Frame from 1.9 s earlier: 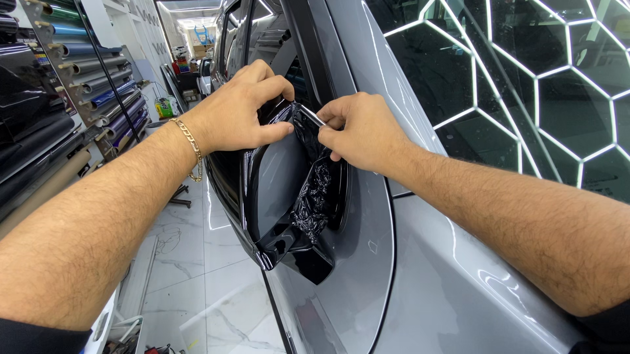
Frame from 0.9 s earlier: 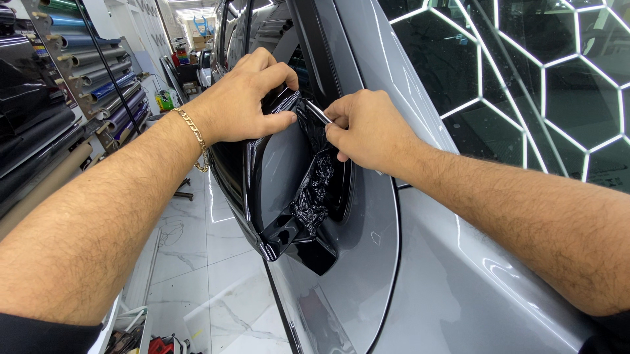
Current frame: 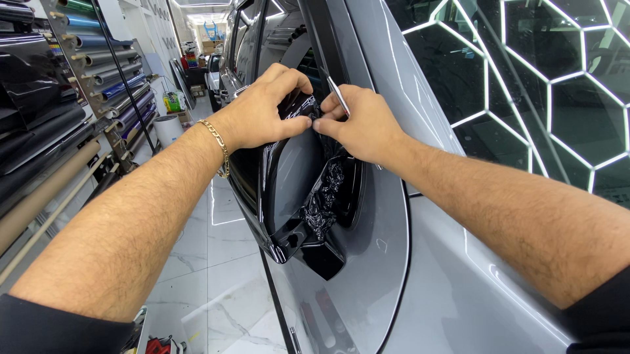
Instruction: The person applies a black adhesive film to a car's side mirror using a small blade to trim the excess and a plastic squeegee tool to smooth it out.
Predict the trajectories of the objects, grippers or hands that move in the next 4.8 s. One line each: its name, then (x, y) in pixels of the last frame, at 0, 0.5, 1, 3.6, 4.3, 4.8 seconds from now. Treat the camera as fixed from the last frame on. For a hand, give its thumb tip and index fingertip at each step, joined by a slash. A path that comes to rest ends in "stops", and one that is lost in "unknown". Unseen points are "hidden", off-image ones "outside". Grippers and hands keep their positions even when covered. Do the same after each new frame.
slim silver utility knife: (341, 100) (343, 109) (350, 103) hidden (313, 272) (313, 208)
crumpled black film scrap: (323, 189) (322, 189) (333, 187) (337, 293) outside hidden
left hand: (306, 124)/(310, 95) (305, 126)/(308, 96) (305, 125)/(307, 95) (224, 339)/(182, 193) outside/(191, 324) (274, 231)/(241, 174)
right hand: (317, 125)/(325, 114) (334, 121)/(332, 126) (346, 116)/(346, 126) (169, 234)/(189, 214) (298, 292)/(301, 276) (281, 220)/(291, 221)

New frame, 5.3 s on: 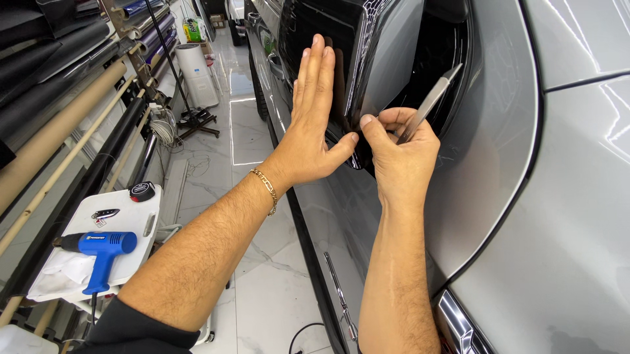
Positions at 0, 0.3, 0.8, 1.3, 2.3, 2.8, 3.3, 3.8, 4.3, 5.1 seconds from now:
slim silver utility knife: (425, 108) (406, 110) (370, 143) (365, 141) (365, 142) (363, 144) (364, 146) (364, 148) (362, 151) (361, 155)
right hand: (367, 118)/(382, 118) (393, 126)/(392, 112) (356, 169)/(367, 151) (355, 168)/(368, 146) (355, 168)/(367, 145) (355, 170)/(364, 149) (354, 173)/(362, 150) (355, 173)/(362, 152) (352, 175)/(360, 156) (350, 178)/(358, 160)

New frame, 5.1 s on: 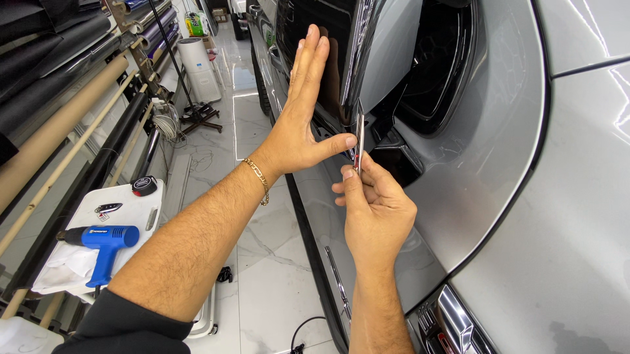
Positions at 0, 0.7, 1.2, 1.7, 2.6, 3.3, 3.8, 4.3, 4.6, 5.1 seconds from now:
slim silver utility knife: (359, 146) (360, 148) (360, 151) (359, 153) (360, 156) (360, 161) (363, 165) (366, 170) (432, 161) (397, 109)
left hand: (359, 139)/(325, 44) (360, 141)/(324, 45) (361, 143)/(325, 46) (361, 144)/(324, 46) (362, 142)/(323, 46) (362, 150)/(324, 47) (362, 151)/(325, 46) (362, 150)/(324, 45) (361, 143)/(324, 45) (359, 132)/(323, 46)
right hand: (348, 169)/(357, 151) (349, 173)/(357, 153) (351, 174)/(358, 154) (351, 177)/(359, 155) (353, 180)/(360, 160) (356, 184)/(362, 164) (357, 187)/(365, 169) (363, 190)/(366, 170) (396, 153)/(390, 156) (366, 111)/(365, 111)

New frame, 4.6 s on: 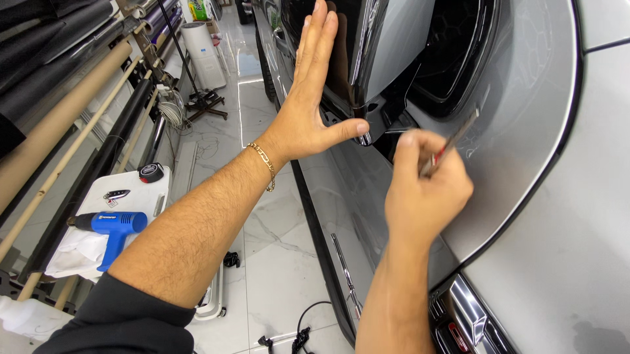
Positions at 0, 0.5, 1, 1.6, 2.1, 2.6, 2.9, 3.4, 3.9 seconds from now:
slim silver utility knife: (448, 146) (411, 90) (407, 85) (408, 85) (413, 83) (420, 81) (423, 73) (421, 69) (417, 67)
right hand: (409, 138)/(402, 141) (377, 92)/(376, 93) (378, 91)/(373, 98) (379, 91)/(373, 99) (381, 89)/(375, 92) (380, 86)/(377, 88) (383, 76)/(378, 78) (382, 73)/(377, 80) (379, 73)/(376, 84)

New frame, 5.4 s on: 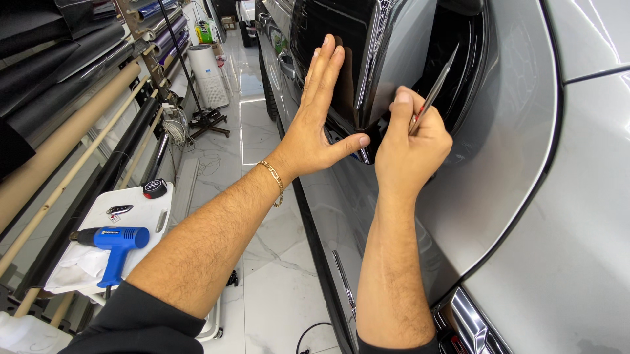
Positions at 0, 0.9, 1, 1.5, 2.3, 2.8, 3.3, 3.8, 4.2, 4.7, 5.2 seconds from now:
slim silver utility knife: (431, 96) (428, 96) (432, 106) (407, 148) (404, 138) (417, 143) (410, 148) (363, 211) (280, 228) (204, 276) (220, 302)
left hand: (372, 138)/(340, 53) (370, 139)/(339, 52) (371, 139)/(340, 52) (371, 139)/(339, 54) (367, 137)/(340, 54) (363, 139)/(338, 55) (339, 146)/(336, 64) (312, 229)/(311, 205) (235, 243)/(235, 233) (157, 292)/(161, 283) (171, 317)/(182, 322)
right hand: (403, 97)/(397, 98) (409, 94)/(401, 97) (409, 108)/(406, 84) (391, 148)/(375, 120) (389, 147)/(375, 114) (389, 152)/(390, 138) (377, 134)/(372, 141) (315, 211)/(307, 218) (245, 233)/(237, 249) (175, 266)/(164, 276) (213, 319)/(214, 318)

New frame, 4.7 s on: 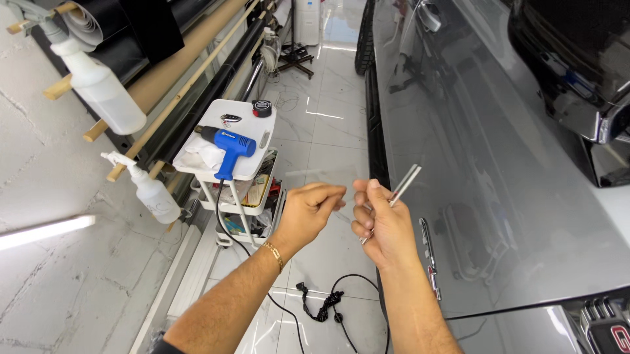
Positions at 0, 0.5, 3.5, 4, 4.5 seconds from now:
slim silver utility knife: (396, 196) (358, 223) hidden hidden hidden
glossy black vinyl sheet: (155, 28) (155, 28) (155, 28) (172, 33) (247, 50)
left hand: (340, 195)/(349, 189) (320, 220)/(325, 228) unknown
right hand: (374, 178)/(356, 184) (351, 235)/(348, 234) (145, 43)/(161, 69) (178, 56)/(189, 57) (290, 80)/(297, 74)

